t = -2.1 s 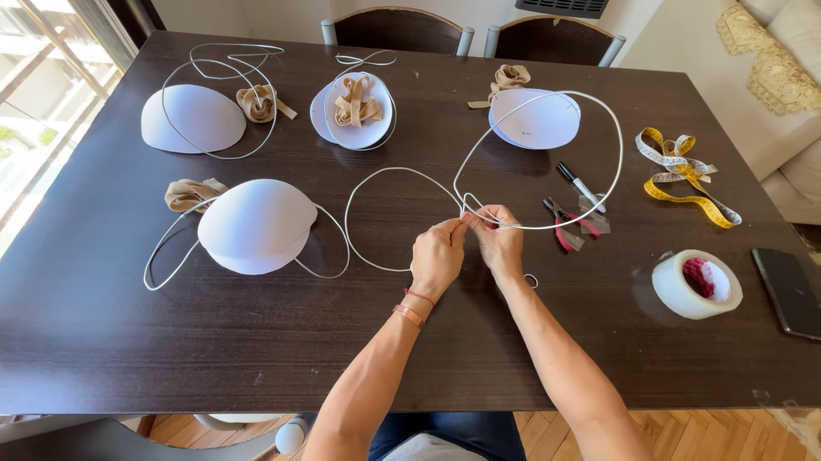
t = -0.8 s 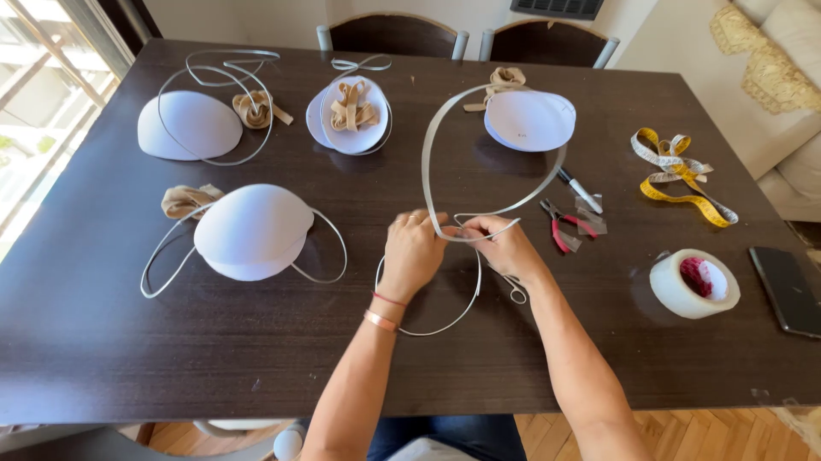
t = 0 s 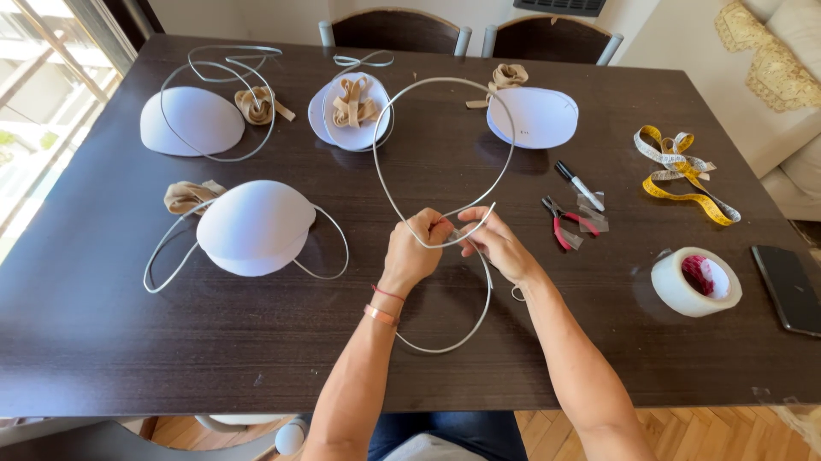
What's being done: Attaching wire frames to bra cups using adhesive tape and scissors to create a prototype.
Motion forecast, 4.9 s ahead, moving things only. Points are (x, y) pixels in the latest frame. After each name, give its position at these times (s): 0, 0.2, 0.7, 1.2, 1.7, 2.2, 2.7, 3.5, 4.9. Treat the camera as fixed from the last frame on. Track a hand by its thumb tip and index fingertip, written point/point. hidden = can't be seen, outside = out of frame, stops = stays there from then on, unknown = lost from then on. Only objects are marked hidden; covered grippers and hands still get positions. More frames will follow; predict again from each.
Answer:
white double-loop wire frame: (446, 216) (449, 217) (430, 209) (441, 215) (443, 218) (449, 218) (435, 215) (436, 216) (405, 209)
left hand: (448, 227)/(447, 227) (450, 227)/(448, 228) (434, 217)/(434, 220) (443, 223)/(442, 226) (446, 226)/(445, 228) (453, 228)/(452, 229) (440, 223)/(441, 225) (440, 226)/(439, 227) (420, 214)/(421, 220)
right hand: (470, 228)/(462, 215) (464, 267)/(454, 225) (444, 236)/(455, 216) (455, 215)/(458, 224) (464, 216)/(463, 220) (470, 201)/(457, 239) (451, 229)/(451, 221) (449, 229)/(447, 224) (463, 235)/(459, 236)

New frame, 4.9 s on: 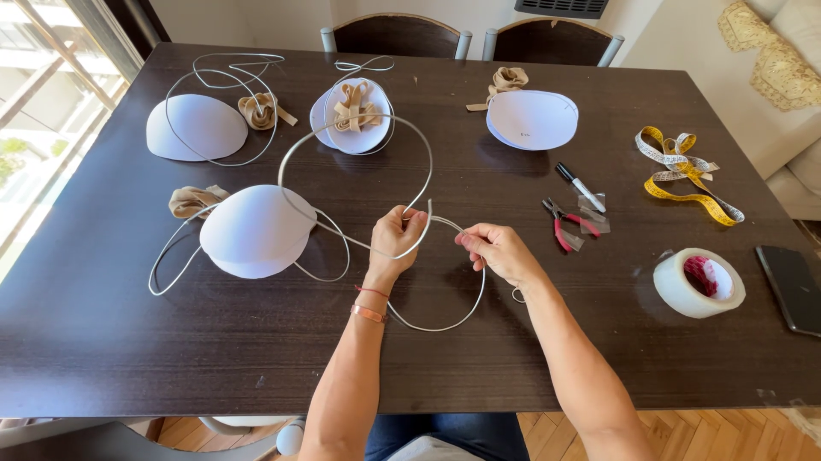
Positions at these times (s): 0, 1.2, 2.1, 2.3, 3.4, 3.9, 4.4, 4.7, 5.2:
small clear tape piece: (595, 224) (590, 223) (498, 222) (485, 226) (473, 226) (465, 234) (465, 235) (465, 231) (469, 227)
right hand: (463, 238)/(459, 239) (588, 220)/(599, 218) (491, 240)/(505, 217) (478, 246)/(492, 221) (465, 227)/(474, 226) (469, 233)/(461, 235) (473, 254)/(470, 214) (460, 232)/(459, 232) (458, 233)/(484, 204)

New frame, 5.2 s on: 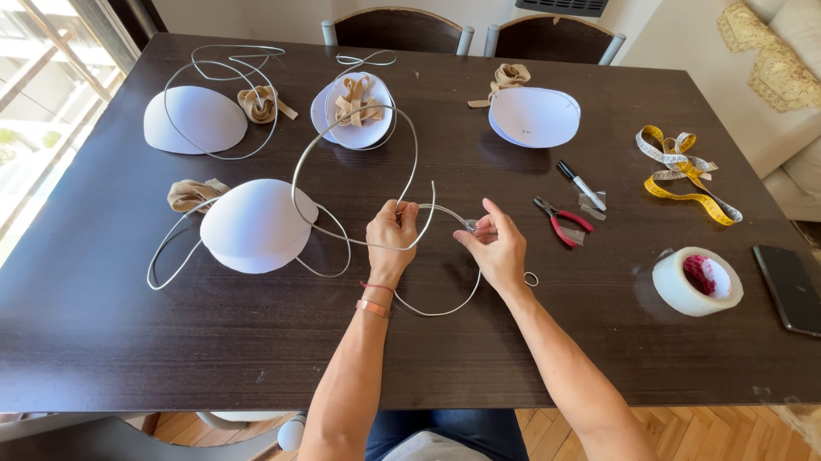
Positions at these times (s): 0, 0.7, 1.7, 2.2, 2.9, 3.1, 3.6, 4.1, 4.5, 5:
small clear tape piece: (471, 225) (472, 228) (474, 237) (473, 236) (469, 243) (469, 236) (467, 233) (481, 228) (479, 231) hidden
right hand: (459, 231)/(485, 203) (471, 218)/(471, 228) (479, 229)/(478, 234) (480, 233)/(480, 236) (477, 234)/(474, 248) (490, 220)/(474, 233) (468, 227)/(469, 227) (480, 216)/(478, 221) (479, 219)/(478, 231) (478, 224)/(476, 241)

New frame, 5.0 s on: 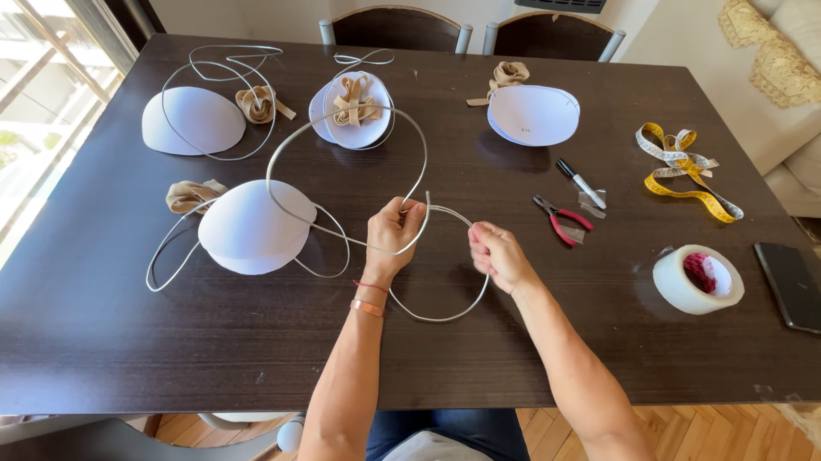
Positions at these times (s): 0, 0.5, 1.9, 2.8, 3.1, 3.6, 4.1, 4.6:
white double-loop wire frame: (404, 205) (402, 204) (456, 202) (465, 203) (477, 229) (487, 228) (486, 228) (494, 252)
left hand: (420, 206)/(421, 210) (419, 205)/(421, 209) (349, 181)/(366, 177) (358, 187)/(377, 178) (380, 190)/(398, 187) (328, 179)/(358, 175) (378, 184)/(382, 178) (426, 210)/(426, 212)
right hand: (477, 222)/(474, 240) (475, 219)/(469, 224) (442, 283)/(437, 268) (520, 210)/(525, 195) (483, 230)/(475, 227) (486, 231)/(485, 233) (482, 232)/(482, 232) (476, 224)/(470, 228)

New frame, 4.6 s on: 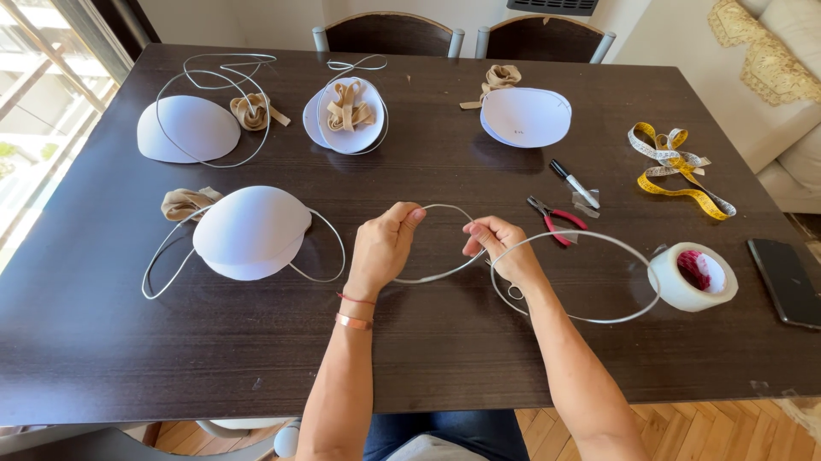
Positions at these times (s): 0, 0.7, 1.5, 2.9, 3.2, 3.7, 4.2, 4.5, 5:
white double-loop wire frame: (489, 252) (497, 258) (480, 220) (481, 212) (483, 211) (482, 212) (488, 208) (495, 212) (522, 205)
left hand: (420, 212)/(420, 214) (445, 224)/(444, 222) (398, 201)/(403, 203) (446, 222)/(425, 243) (449, 222)/(425, 242) (449, 220)/(427, 241) (444, 226)/(432, 229) (429, 213)/(434, 222) (417, 202)/(431, 204)
right hand: (471, 225)/(465, 229) (478, 215)/(468, 223) (521, 208)/(504, 198) (455, 219)/(485, 226) (461, 215)/(486, 229) (456, 221)/(484, 228) (487, 207)/(481, 212) (493, 211)/(483, 221) (518, 204)/(510, 201)

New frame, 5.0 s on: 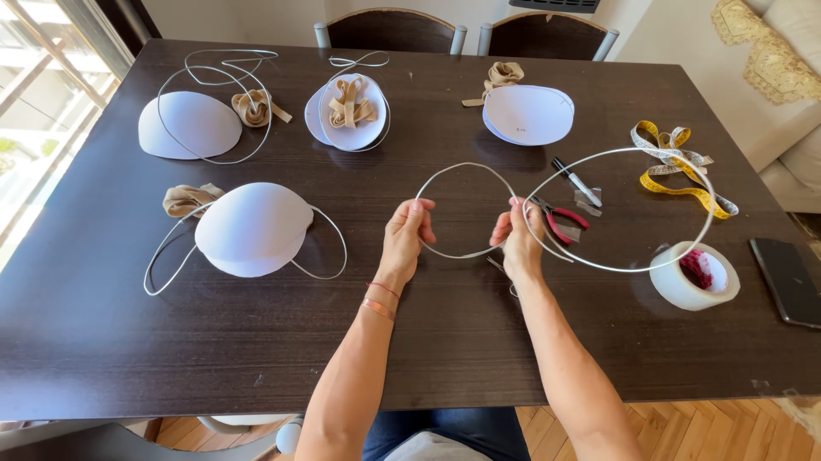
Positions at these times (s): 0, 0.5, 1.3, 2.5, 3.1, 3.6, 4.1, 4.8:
white double-loop wire frame: (523, 205) (492, 226) (502, 259) (524, 273) (497, 258) (480, 240) (454, 227) (495, 202)
left hand: (418, 201)/(432, 203) (387, 188)/(408, 190) (404, 201)/(423, 220) (447, 231)/(441, 223) (383, 203)/(414, 204) (394, 201)/(418, 225) (333, 187)/(368, 213) (386, 192)/(388, 189)
right hand: (519, 204)/(511, 201) (470, 243)/(459, 246) (451, 183)/(468, 194) (443, 200)/(456, 187) (478, 179)/(468, 186) (434, 205)/(470, 174) (497, 220)/(473, 233) (488, 195)/(489, 214)

